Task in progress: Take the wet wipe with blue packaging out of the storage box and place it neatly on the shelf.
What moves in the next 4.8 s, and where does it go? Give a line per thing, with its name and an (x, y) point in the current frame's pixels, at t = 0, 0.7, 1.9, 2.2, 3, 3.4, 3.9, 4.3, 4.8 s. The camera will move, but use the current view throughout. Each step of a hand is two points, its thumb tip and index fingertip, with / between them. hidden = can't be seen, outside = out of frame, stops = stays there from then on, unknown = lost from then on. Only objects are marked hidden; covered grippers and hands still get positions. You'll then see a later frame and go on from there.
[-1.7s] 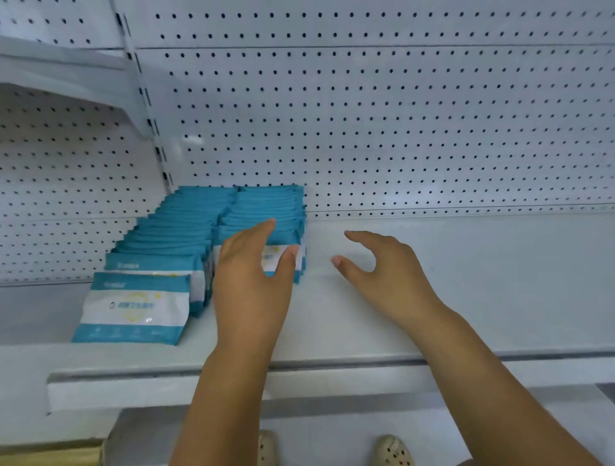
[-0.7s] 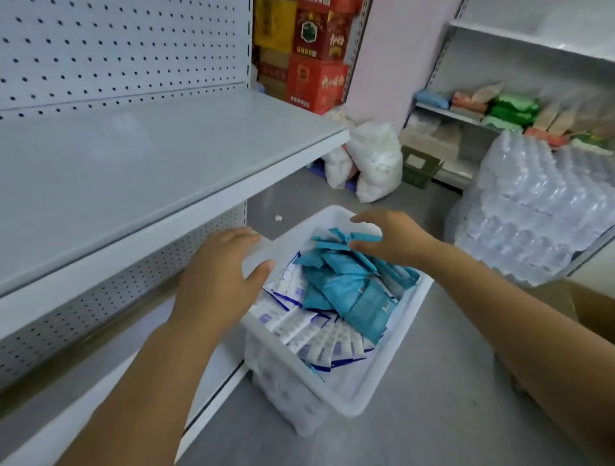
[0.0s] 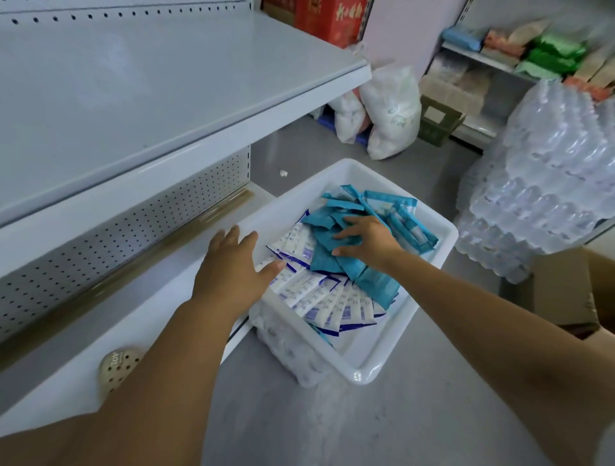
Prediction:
blue and white wet wipe packs: (344, 231) (345, 233) (332, 218) (320, 211) (305, 204) (302, 201) (166, 118) outside hidden
left hand: (282, 258)/(253, 227) (283, 261)/(251, 228) (290, 228)/(259, 207) (315, 212)/(293, 202) (271, 205)/(281, 209) (273, 190)/(283, 197) (163, 124)/(171, 119) outside unknown
right hand: (335, 254)/(335, 237) (333, 244)/(334, 234) (343, 199)/(336, 204) (332, 170)/(323, 181) (332, 171)/(334, 168) (316, 178)/(315, 179) (227, 111)/(221, 121) outside unknown

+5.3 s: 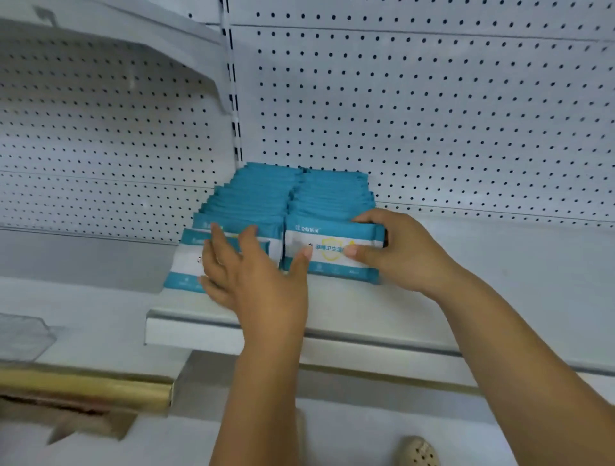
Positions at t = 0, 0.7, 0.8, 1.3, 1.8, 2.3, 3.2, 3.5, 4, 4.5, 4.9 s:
blue and white wet wipe pack: (195, 261) (220, 249) (222, 248) (228, 254) stops
left hand: (306, 248)/(257, 230) (288, 251)/(237, 219) (287, 254)/(228, 224) (366, 258)/(328, 226) outside/(577, 276) outside outside outside outside outside outside
right hand: (344, 250)/(348, 228) (341, 250)/(354, 213) (341, 252)/(357, 209) (414, 256)/(421, 222) outside outside outside outside outside outside outside

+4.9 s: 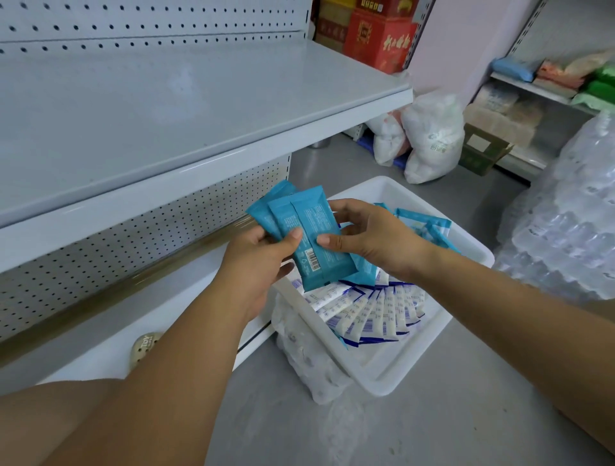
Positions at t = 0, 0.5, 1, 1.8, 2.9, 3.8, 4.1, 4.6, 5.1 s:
blue and white wet wipe packs: (307, 235) (297, 198) outside hidden hidden hidden hidden hidden hidden
left hand: (300, 232)/(299, 223) (273, 194)/(278, 199) (95, 72)/(113, 79) outside unknown
right hand: (321, 240)/(318, 212) (339, 186)/(338, 181) (123, 28)/(147, 40) unknown

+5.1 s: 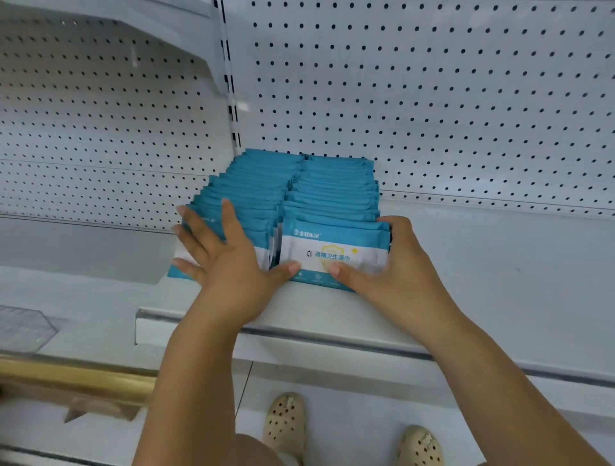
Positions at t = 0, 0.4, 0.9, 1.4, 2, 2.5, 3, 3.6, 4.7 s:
blue and white wet wipe packs: (333, 255) (327, 246) (332, 251) (313, 254) stops
left hand: (299, 260)/(219, 197) (312, 236)/(238, 184) (329, 243)/(275, 183) (530, 288)/(510, 229) outside outside outside outside outside
right hand: (332, 262)/(368, 221) (326, 256)/(362, 215) (347, 271)/(377, 222) (590, 300)/(592, 254) outside outside outside outside outside

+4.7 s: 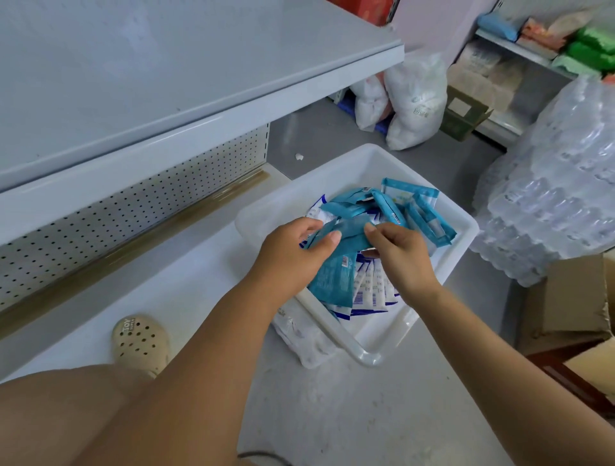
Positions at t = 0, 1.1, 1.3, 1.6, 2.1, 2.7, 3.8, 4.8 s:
blue and white wet wipe packs: (344, 233) (322, 196) (299, 142) outside hidden hidden hidden outside
left hand: (339, 233)/(325, 220) (296, 190)/(290, 198) (264, 141)/(251, 161) (72, 18)/(88, 34) unknown
right hand: (369, 224)/(357, 237) (344, 200)/(350, 193) (324, 154)/(333, 145) (228, 50)/(245, 44) outside outside outside outside

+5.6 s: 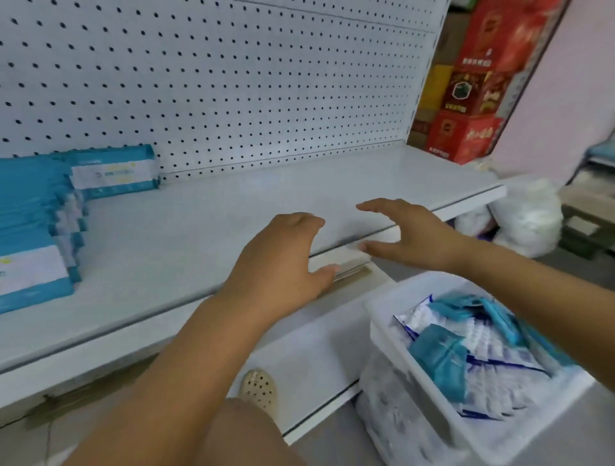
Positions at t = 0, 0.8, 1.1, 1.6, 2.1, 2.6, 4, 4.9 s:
blue and white wet wipe packs: (441, 358) (437, 359) (437, 361) (439, 358) (449, 280) (313, 166) (163, 149) (168, 172)
left hand: (341, 261)/(328, 211) (432, 368)/(407, 321) (432, 370)/(404, 329) (432, 361)/(405, 326) (426, 276)/(389, 270) (288, 149)/(277, 150) (163, 160)/(137, 140) (117, 150)/(126, 155)
right hand: (361, 247)/(356, 207) (437, 338)/(450, 340) (442, 347)/(452, 337) (442, 342)/(449, 334) (463, 270)/(476, 267) (336, 150)/(355, 141) (190, 152)/(181, 175) (224, 153)/(212, 168)

